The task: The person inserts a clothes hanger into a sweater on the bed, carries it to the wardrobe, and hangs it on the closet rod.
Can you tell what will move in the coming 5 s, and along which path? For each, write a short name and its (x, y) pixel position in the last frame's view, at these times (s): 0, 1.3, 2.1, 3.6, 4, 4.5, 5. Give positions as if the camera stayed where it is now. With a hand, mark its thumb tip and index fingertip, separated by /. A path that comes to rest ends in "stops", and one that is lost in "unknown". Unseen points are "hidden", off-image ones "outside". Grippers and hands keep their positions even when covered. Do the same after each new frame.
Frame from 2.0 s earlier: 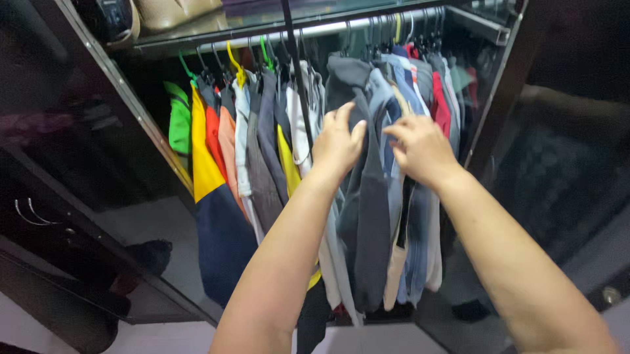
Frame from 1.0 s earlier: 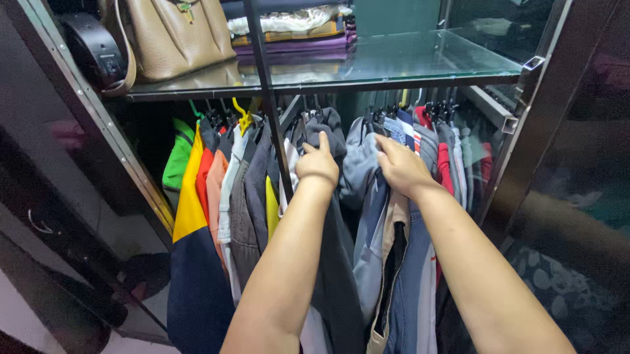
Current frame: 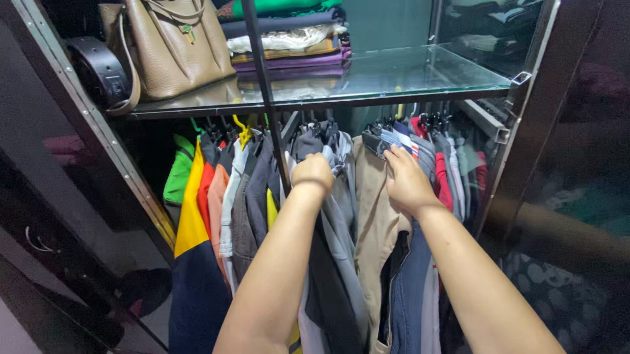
dark grey hoodie: (323, 256) (323, 256) (323, 256) (323, 256) (344, 227) (311, 142) (311, 142)
light blue-grey jacket: (342, 226) (355, 233) (365, 235) (383, 254) (388, 254) (369, 252) (355, 269)
beige jacket: (376, 221) (405, 222) (387, 209) (387, 209) (387, 209) (387, 209) (380, 240)
left hand: (326, 168)/(321, 161) (358, 266)/(351, 248) (362, 249)/(360, 256) (351, 312)/(357, 298) (365, 274)/(362, 258) (363, 217)/(346, 188) (350, 171)/(332, 162)
right hand: (393, 177)/(388, 151) (430, 278)/(430, 269) (392, 295)/(393, 279) (424, 275)/(418, 272) (406, 324)/(413, 301) (410, 253)/(409, 240) (384, 188)/(393, 176)

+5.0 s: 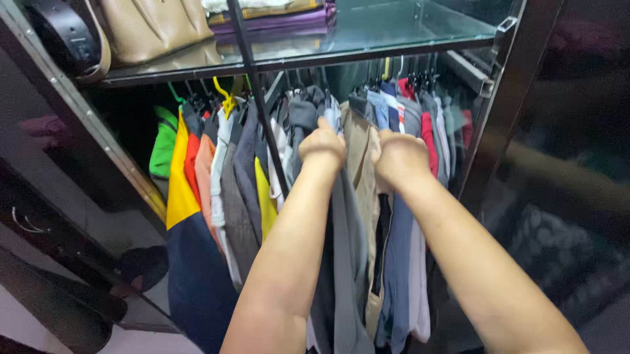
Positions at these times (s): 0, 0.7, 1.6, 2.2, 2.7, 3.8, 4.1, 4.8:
light blue-grey jacket: (345, 226) (347, 186) (326, 224) (315, 105) stops
beige jacket: (364, 192) (380, 152) (338, 178) (340, 167) (340, 188) stops
blue denim jacket: (400, 241) (400, 241) (375, 177) (372, 175) (379, 174) (359, 180) stops
white and navy jacket with orange stripes: (418, 256) (418, 256) (418, 256) (418, 256) (404, 185) (397, 179) (398, 187) (393, 184)
left hand: (341, 134)/(324, 126) (331, 114)/(321, 110) (324, 130)/(321, 131) (343, 116)/(332, 115) (380, 113)/(363, 119) (346, 112)/(341, 116) stops
right hand: (373, 150)/(381, 138) (384, 114)/(383, 103) (375, 127)/(381, 112) (372, 123)/(377, 110) (386, 138)/(384, 116) (380, 137)/(386, 130) (367, 138)/(374, 133) (362, 135)/(370, 136)

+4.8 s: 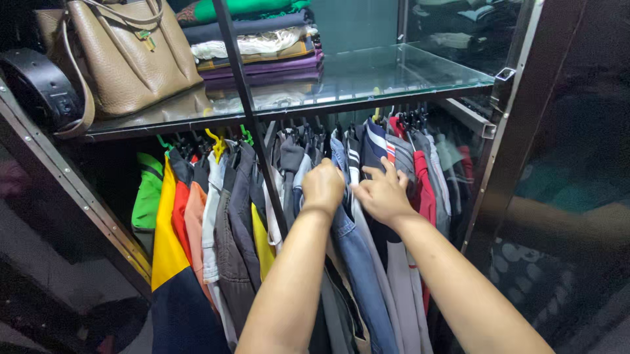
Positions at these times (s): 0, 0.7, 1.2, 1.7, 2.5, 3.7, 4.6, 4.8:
blue denim jacket: (354, 251) (351, 256) (353, 248) (339, 237) (352, 221) stops
grey jacket with black-and-white striped collar: (366, 231) (366, 231) (366, 231) (366, 231) (363, 223) (358, 216) (361, 205) (352, 204)
white and navy jacket with orange stripes: (399, 256) (401, 256) (395, 249) (388, 235) (390, 235) (387, 228) (385, 212) (381, 214)
left hand: (335, 167)/(328, 169) (337, 171)/(339, 162) (342, 144)/(332, 110) (318, 140)/(315, 106) (345, 127)/(344, 98) (323, 133)/(318, 98) (355, 111)/(350, 92) (338, 116)/(333, 96)
right hand: (356, 194)/(364, 194) (379, 190)/(386, 172) (358, 166)/(361, 134) (349, 166)/(356, 139) (352, 165)/(360, 135) (354, 170)/(361, 136) (365, 155)/(365, 140) (365, 157)/(366, 144)

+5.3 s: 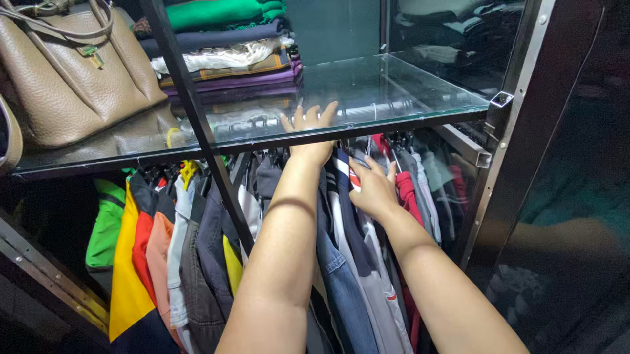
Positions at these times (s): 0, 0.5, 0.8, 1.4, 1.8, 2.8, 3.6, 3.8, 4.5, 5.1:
white and navy jacket with orange stripes: (372, 251) (363, 259) (363, 264) (360, 264) (358, 265) (360, 264) (356, 242) (353, 249) (359, 274) (369, 260)
red hoodie: (407, 197) (407, 197) (407, 197) (407, 197) (392, 264) (386, 249) (385, 247) (380, 262) (404, 273) (412, 250)
dark grey jacket: hidden hidden hidden hidden (415, 285) (405, 270) (402, 230) (398, 248) (420, 255) (431, 239)
left hand: (332, 134)/(333, 103) (344, 128)/(340, 98) (338, 128)/(343, 101) (346, 124)/(344, 105) (336, 127)/(336, 113) (355, 130)/(353, 102) (369, 298)/(372, 265) (357, 305)/(361, 276) (344, 312)/(349, 287) (355, 307)/(357, 285)
right hand: (353, 194)/(349, 160) (359, 188)/(358, 164) (358, 198)/(357, 168) (363, 175)/(367, 158) (371, 185)/(381, 165) (379, 181)/(369, 165) (382, 276)/(384, 260) (371, 297)/(377, 265) (403, 299)/(432, 280) (410, 285)/(456, 277)

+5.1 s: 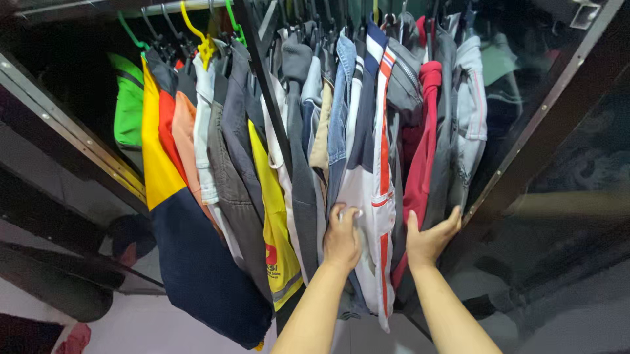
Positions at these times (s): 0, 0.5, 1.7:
beige jacket: (320, 143) (320, 143) (343, 175)
blue denim jacket: (339, 143) (339, 143) (364, 163)
white and navy jacket with orange stripes: (372, 187) (361, 189) (396, 197)
red hoodie: (418, 177) (399, 185) (425, 155)
dark grey jacket: (441, 167) (418, 175) (438, 174)
left hand: (354, 230)/(357, 210) (355, 224)/(346, 210) (370, 252)/(370, 240)
right hand: (411, 212)/(461, 206) (393, 229)/(401, 222) (406, 241)/(429, 221)

